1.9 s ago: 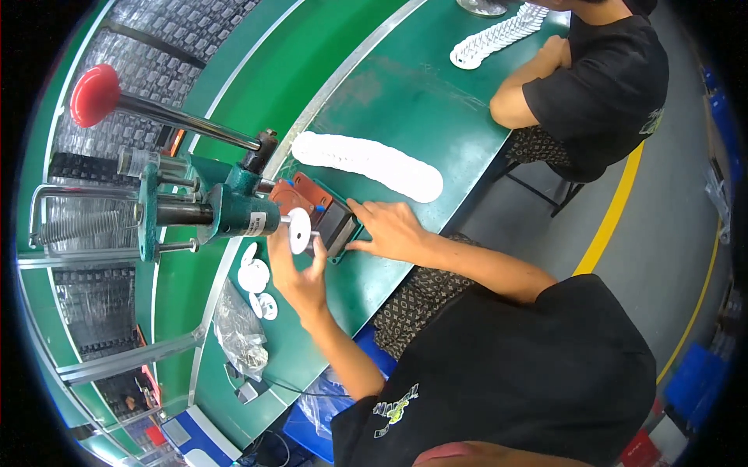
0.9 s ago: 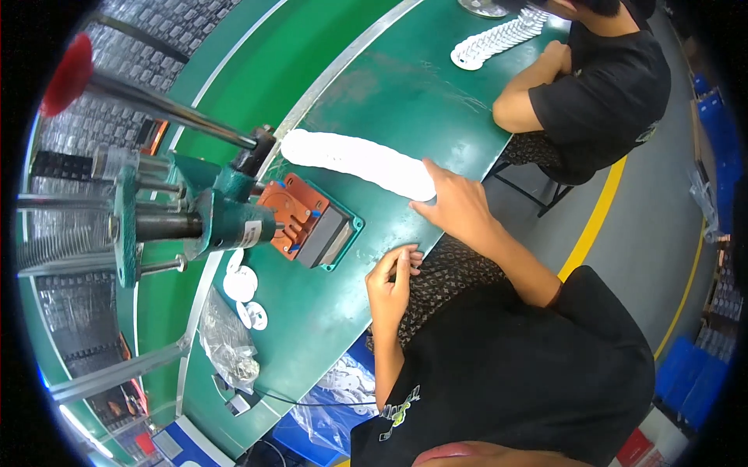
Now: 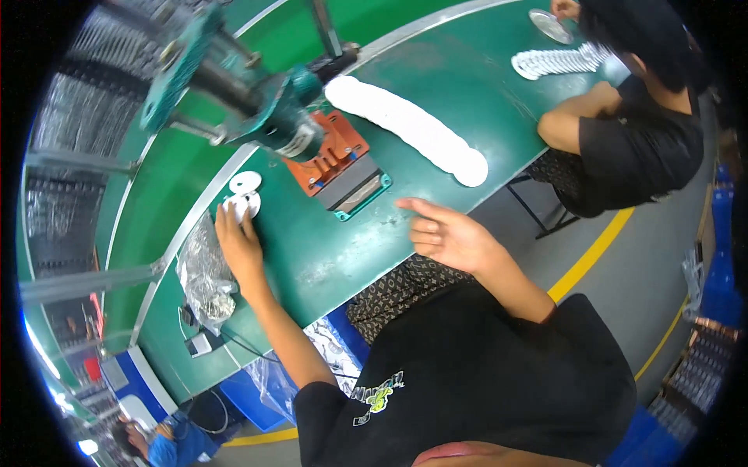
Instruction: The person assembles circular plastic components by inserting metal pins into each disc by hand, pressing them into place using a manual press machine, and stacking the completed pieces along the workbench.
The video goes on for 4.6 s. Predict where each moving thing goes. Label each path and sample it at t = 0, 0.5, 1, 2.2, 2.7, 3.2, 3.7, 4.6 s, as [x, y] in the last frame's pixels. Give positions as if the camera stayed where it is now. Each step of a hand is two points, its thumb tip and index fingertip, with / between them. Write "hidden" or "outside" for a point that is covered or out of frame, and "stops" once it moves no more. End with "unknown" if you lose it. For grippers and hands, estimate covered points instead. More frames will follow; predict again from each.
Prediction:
white plastic disc: [237, 208] [332, 261] [360, 248] [362, 233] [343, 158] [327, 161] [323, 139] [323, 139]
press lever with red knob: [324, 26] [324, 26] [324, 26] [324, 26] [324, 26] [324, 26] [324, 26] [394, 168]
left hand: [245, 213]/[230, 204] [317, 256]/[319, 245] [364, 241]/[356, 231] [361, 243]/[346, 223] [350, 180]/[350, 158] [335, 178]/[335, 153] [331, 187]/[314, 172] [448, 169]/[450, 186]
right hand: [419, 203]/[395, 205] [400, 218]/[387, 217] [388, 232]/[379, 224] [374, 228]/[373, 233] [370, 219]/[384, 163] [368, 206]/[379, 158] [367, 207]/[379, 159] [361, 209]/[369, 160]

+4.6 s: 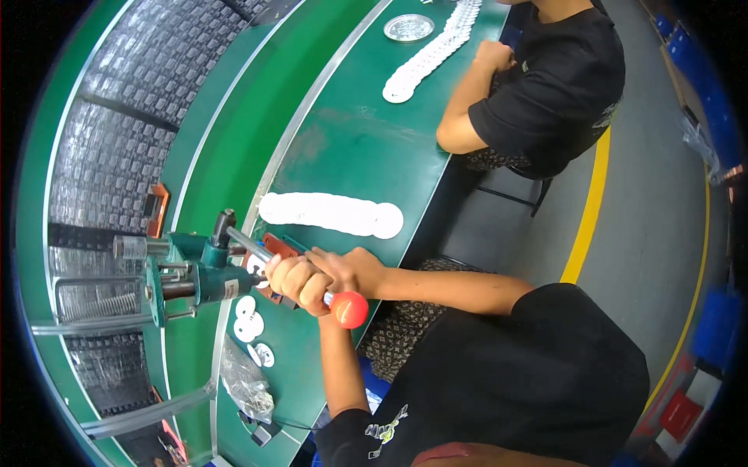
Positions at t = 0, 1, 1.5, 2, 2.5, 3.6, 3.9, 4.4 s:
white plastic disc: [257, 267] [264, 268] [262, 265] [265, 268] [343, 301] [393, 217] [380, 218] [382, 220]
press lever with red knob: [292, 276] [140, 216] stops
left hand: [320, 260]/[325, 273] [282, 283]/[259, 265] [282, 282]/[263, 266] [281, 286]/[259, 271] [337, 315]/[343, 302] [364, 292]/[370, 282] [367, 291]/[372, 281] [309, 327]/[310, 321]
right hand: [323, 293]/[311, 254] [329, 290]/[318, 248] [331, 284]/[320, 251] [331, 284]/[320, 252] [351, 316]/[328, 280] [390, 238]/[385, 201] [374, 236]/[377, 195] [509, 203]/[507, 208]

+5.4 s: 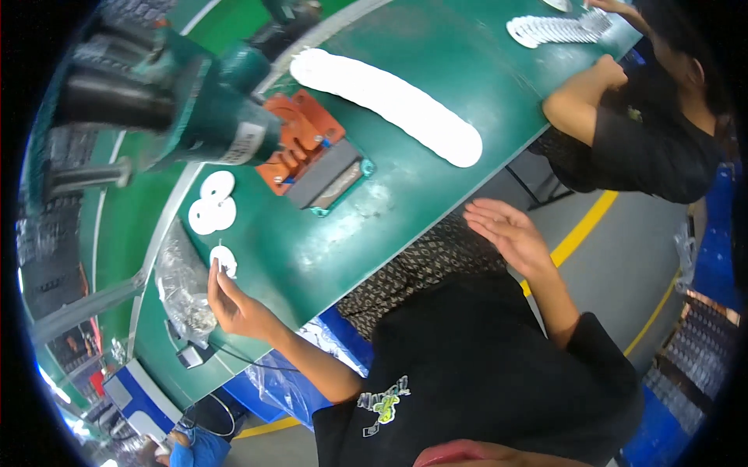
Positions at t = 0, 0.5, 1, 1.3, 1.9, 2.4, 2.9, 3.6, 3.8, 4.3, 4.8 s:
white plastic disc: [227, 269] [386, 248] [374, 249] [374, 247] [378, 243] [381, 241] [320, 204] [284, 132] stops
left hand: [223, 276]/[216, 266] [399, 265]/[392, 254] [391, 268]/[384, 254] [395, 266]/[386, 253] [397, 262]/[389, 249] [399, 261]/[390, 250] [335, 229]/[333, 214] [311, 168]/[286, 144] [326, 257]/[245, 226] unknown
right hand: [489, 217]/[476, 202] [398, 234]/[365, 197] [387, 240]/[354, 204] [385, 242]/[349, 216] unknown

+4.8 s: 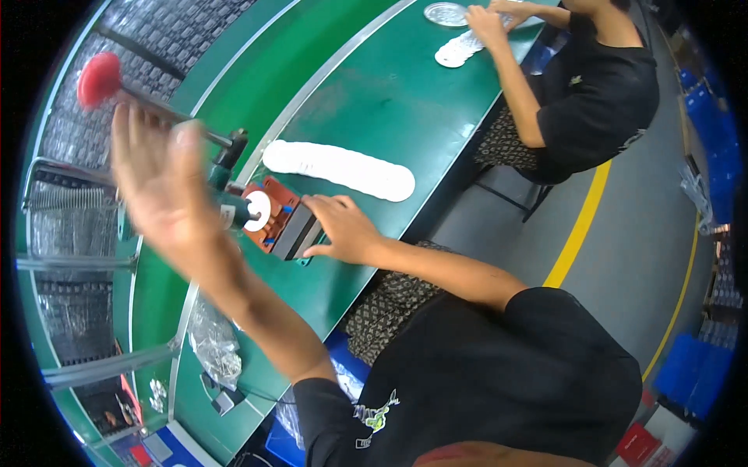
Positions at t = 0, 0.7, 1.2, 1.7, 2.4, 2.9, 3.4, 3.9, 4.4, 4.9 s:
white plastic disc: [256, 210] [256, 211] [257, 209] [258, 216] [416, 192] hidden hidden hidden hidden hidden
row of stacked white discs: [339, 166] [339, 166] [339, 166] [339, 166] [339, 166] [335, 165] [333, 129] [346, 96] [343, 99] [367, 74]
left hand: [181, 158]/[155, 126] [269, 231]/[248, 223] [286, 225]/[254, 216] [274, 233]/[253, 223] [343, 219]/[346, 208] [306, 130]/[272, 140] [315, 113]/[284, 131] [325, 96]/[299, 105] [330, 129]/[294, 121] [352, 108]/[326, 96]

